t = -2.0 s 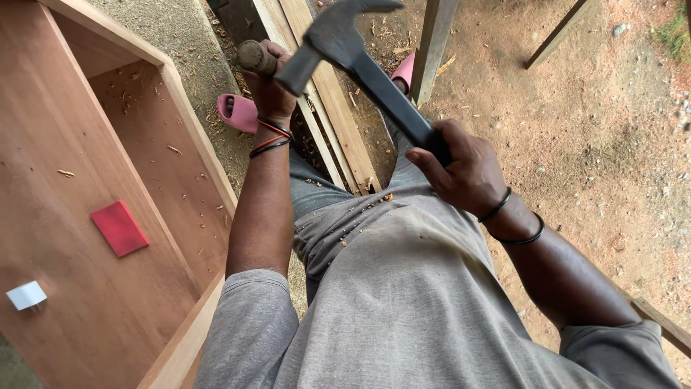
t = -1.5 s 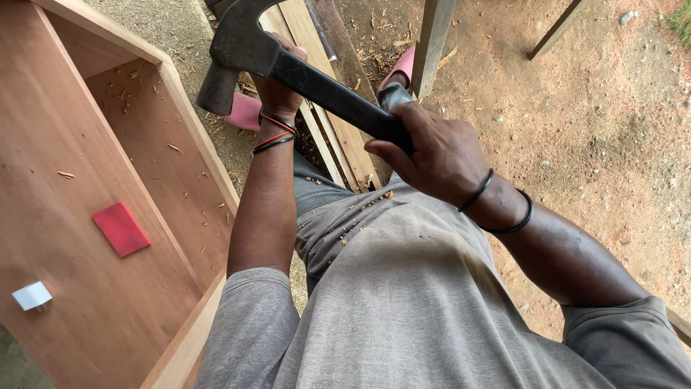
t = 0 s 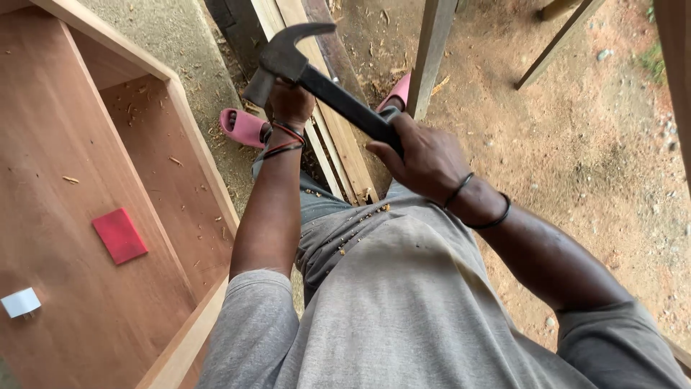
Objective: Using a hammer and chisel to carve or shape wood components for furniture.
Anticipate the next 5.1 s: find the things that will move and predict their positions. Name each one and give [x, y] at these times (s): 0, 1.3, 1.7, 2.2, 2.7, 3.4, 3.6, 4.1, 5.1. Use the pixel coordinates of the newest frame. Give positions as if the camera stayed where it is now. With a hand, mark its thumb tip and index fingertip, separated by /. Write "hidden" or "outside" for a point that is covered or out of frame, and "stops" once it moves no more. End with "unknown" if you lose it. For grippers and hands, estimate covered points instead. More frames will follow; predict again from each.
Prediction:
claw hammer with black handle: [326, 92] [337, 89] [429, 183] [390, 187] [392, 186] [394, 183] [394, 184] [398, 180] [333, 119]
wide chisel with wooden handle: hidden [294, 84] [280, 73] [276, 116] [275, 116] [275, 115] [275, 111] [284, 103] hidden
left hand: [304, 75]/[303, 73] [316, 73]/[313, 72] [306, 67]/[302, 72] [298, 105]/[292, 114] [293, 107]/[287, 116] [290, 104]/[283, 112] [293, 99]/[287, 107] [308, 92]/[302, 98] [316, 93]/[312, 92]
right hand: [372, 147]/[397, 133] [377, 147]/[395, 134] [447, 227]/[461, 223] [416, 215]/[430, 208] [417, 214]/[430, 207] [417, 212]/[432, 205] [417, 212]/[432, 205] [421, 209]/[438, 203] [389, 175]/[409, 149]

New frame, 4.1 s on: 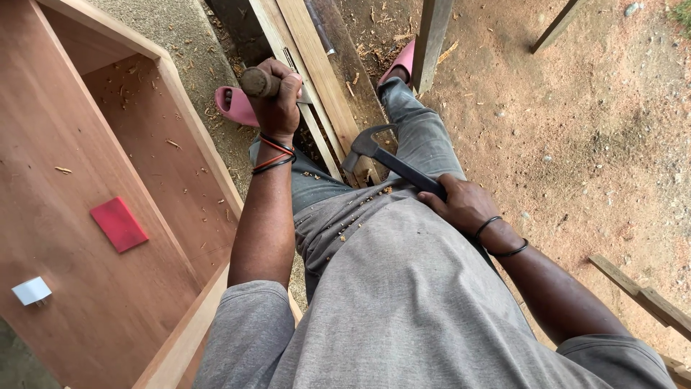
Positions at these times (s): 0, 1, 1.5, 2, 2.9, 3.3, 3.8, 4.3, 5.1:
claw hammer with black handle: [395, 165] [319, 106] [321, 108] [325, 107] [320, 102] [321, 106] [353, 75] [384, 124] [411, 119]
wide chisel with wooden handle: [270, 88] hidden hidden hidden hidden hidden [289, 81] [286, 114] [267, 87]
left hand: [295, 75]/[289, 81] [305, 76]/[301, 74] [308, 77]/[301, 73] [312, 78]/[298, 57] [305, 77]/[302, 66] [302, 84]/[299, 68] [310, 76]/[309, 77] [308, 97]/[304, 96] [296, 78]/[291, 87]
right hand: [419, 195]/[437, 188] [381, 165]/[403, 135] [376, 165]/[401, 147] [384, 176]/[404, 145] [377, 166]/[397, 143] [372, 162]/[392, 141] [383, 159]/[407, 132] [414, 180]/[430, 175] [429, 176]/[443, 170]

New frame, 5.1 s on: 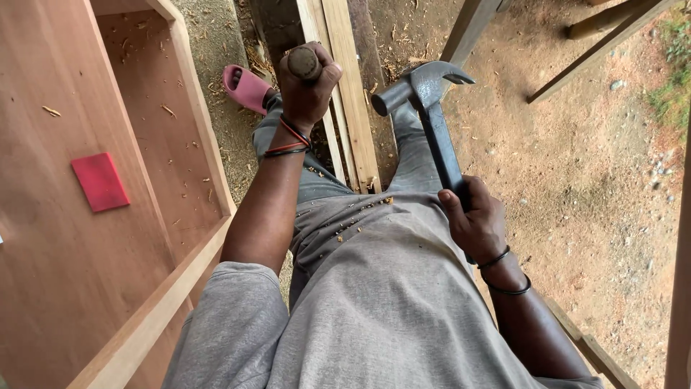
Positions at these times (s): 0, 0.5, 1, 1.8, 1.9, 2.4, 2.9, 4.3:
claw hammer with black handle: [436, 132] [436, 129] [358, 96] [388, 58] [400, 68] [380, 94] [398, 84] [433, 146]
wide chisel with wooden handle: [304, 67] [307, 66] [312, 81] [322, 64] [322, 63] [304, 8] [328, 78] [327, 102]
left hand: [336, 65]/[329, 73] [338, 65]/[330, 73] [338, 74]/[341, 60] [347, 62]/[343, 66] [344, 64]/[342, 68] [326, 17]/[323, 18] [351, 74]/[345, 75] [334, 123]/[312, 108]
right hand: [443, 190]/[456, 188] [441, 191]/[456, 185] [396, 165]/[416, 147] [411, 161]/[440, 130] [408, 155]/[438, 132] [405, 159]/[423, 148] [420, 162]/[441, 147] [440, 206]/[459, 205]

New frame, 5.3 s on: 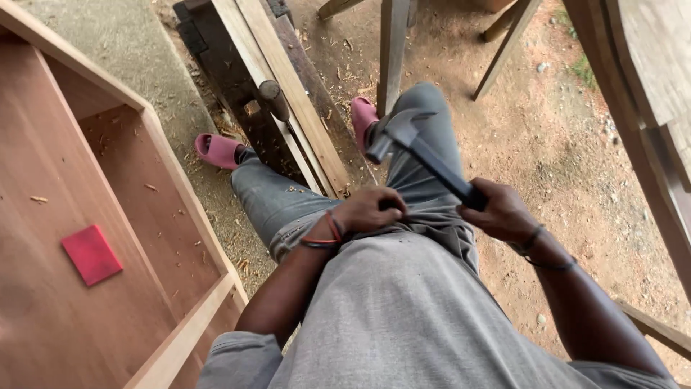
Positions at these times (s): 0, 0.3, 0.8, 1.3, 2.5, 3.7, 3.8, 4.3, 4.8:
claw hammer with black handle: [426, 157] [550, 86] [507, 68] [310, 87] outside [342, 15] [310, 44] [297, 64] [306, 75]
wide chisel with wooden handle: [278, 105] [278, 105] [278, 105] [278, 105] [231, 68] [254, 65] [259, 69] hidden hidden
left hand: [396, 214]/[401, 205] [312, 192]/[312, 181] [354, 203]/[344, 177] [291, 144]/[270, 127] [245, 53]/[241, 65] [274, 50]/[268, 62] [280, 56]/[269, 57] [294, 79]/[287, 66] [298, 85]/[297, 73]
right hand: [462, 207]/[472, 199] [529, 170]/[537, 161] [509, 144]/[518, 137] [376, 128]/[390, 110] [393, 29]/[402, 23] [374, 62]/[392, 45] [361, 78]/[376, 56] [353, 98]/[368, 75] [354, 111]/[374, 94]

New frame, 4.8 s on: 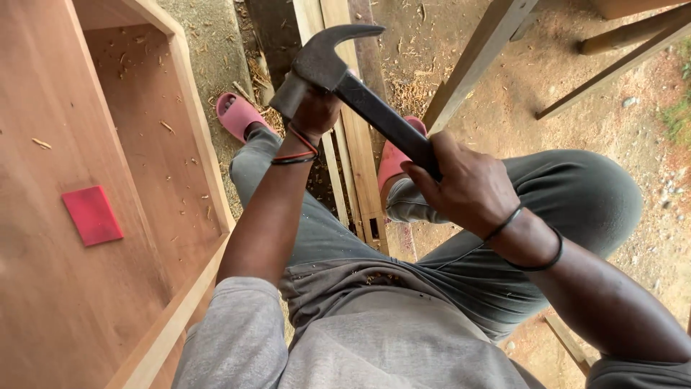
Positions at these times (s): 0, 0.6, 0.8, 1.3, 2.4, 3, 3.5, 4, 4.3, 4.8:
claw hammer with black handle: [367, 105] [418, 63] [408, 72] [357, 109] [366, 104] [401, 84] [374, 89] [356, 81] [357, 86] [382, 75]
wide chisel with wooden handle: hidden [293, 58] [304, 87] hidden [320, 93] [293, 51] [299, 58] [305, 65] [308, 68] [309, 52]
left hand: [346, 88]/[349, 74] [319, 45]/[320, 56] [336, 77]/[325, 84] [326, 95]/[331, 82] [346, 87]/[339, 67] [322, 51]/[324, 60] [331, 53]/[331, 41] [336, 55]/[329, 47] [336, 65]/[335, 59] [333, 46]/[333, 35]
right hand: [410, 169]/[438, 155] [438, 147]/[461, 136] [433, 154]/[457, 136] [404, 182]/[430, 155] [409, 176]/[439, 155] [425, 159]/[445, 147] [412, 172]/[435, 152] [405, 178]/[427, 137] [399, 163]/[421, 132] [415, 163]/[438, 144]

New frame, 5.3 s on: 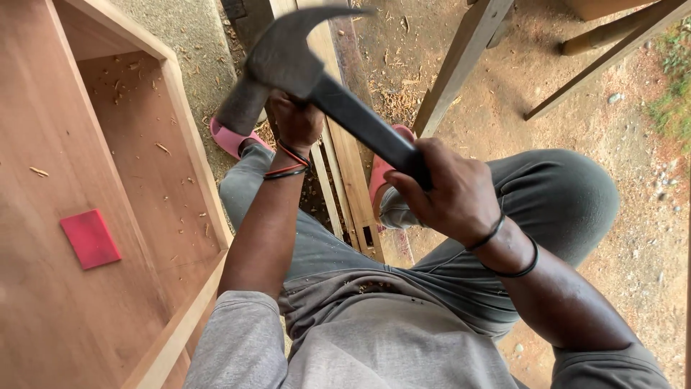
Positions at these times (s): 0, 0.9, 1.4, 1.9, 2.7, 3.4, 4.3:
claw hammer with black handle: [340, 106] [439, 58] [496, 20] outside [487, 29] [519, 28] [636, 50]
wide chisel with wooden handle: [296, 98] [300, 157] [244, 70] [268, 71] hidden hidden hidden
narrow chisel with metal-capped handle: hidden hidden hidden hidden [319, 24] [332, 45] [204, 48]
left hand: [320, 93]/[319, 88] [330, 145]/[320, 149] [254, 99]/[266, 95] [274, 112]/[287, 88] [366, 85]/[369, 68] [359, 102]/[367, 94] [202, 3]/[219, 29]
right hand: [391, 178]/[413, 150] [455, 151]/[463, 156] [501, 95]/[489, 115] [545, 63]/[527, 96] [481, 143]/[484, 125] [496, 124]/[504, 110] [567, 99]/[571, 77]

